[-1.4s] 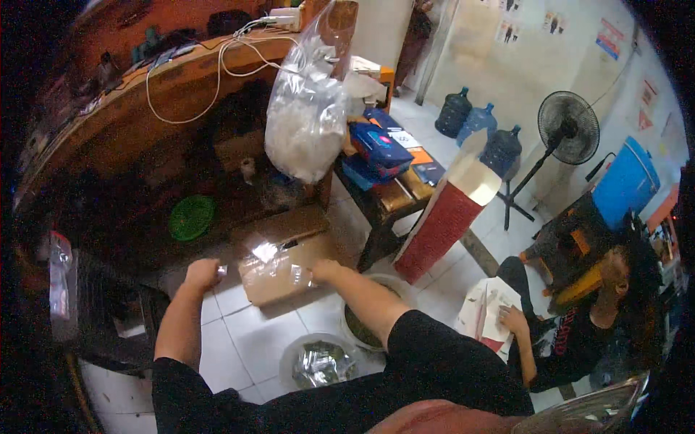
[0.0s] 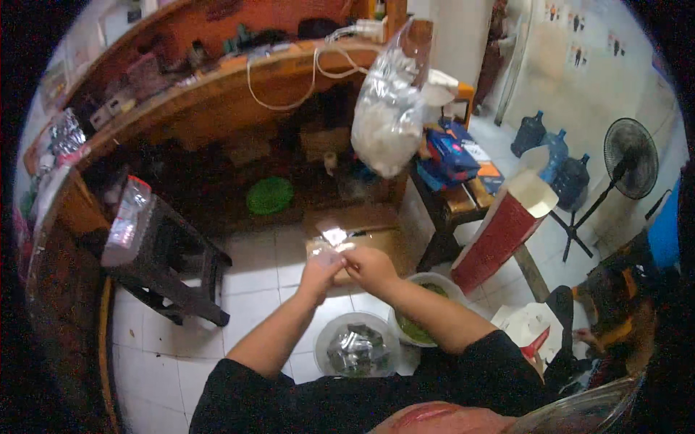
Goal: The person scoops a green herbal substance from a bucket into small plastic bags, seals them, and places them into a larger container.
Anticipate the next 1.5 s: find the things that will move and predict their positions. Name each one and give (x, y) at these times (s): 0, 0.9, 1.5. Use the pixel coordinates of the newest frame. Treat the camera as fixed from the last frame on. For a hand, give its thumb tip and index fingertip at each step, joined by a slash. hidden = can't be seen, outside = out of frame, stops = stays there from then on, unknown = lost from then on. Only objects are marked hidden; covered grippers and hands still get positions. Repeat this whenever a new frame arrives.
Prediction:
small clear plastic bag: (329, 255) (330, 314) hidden
left hand: (342, 262)/(338, 257) (339, 327)/(334, 321) (299, 225)/(297, 228)
right hand: (344, 267)/(343, 258) (365, 296)/(362, 294) (382, 204)/(386, 206)

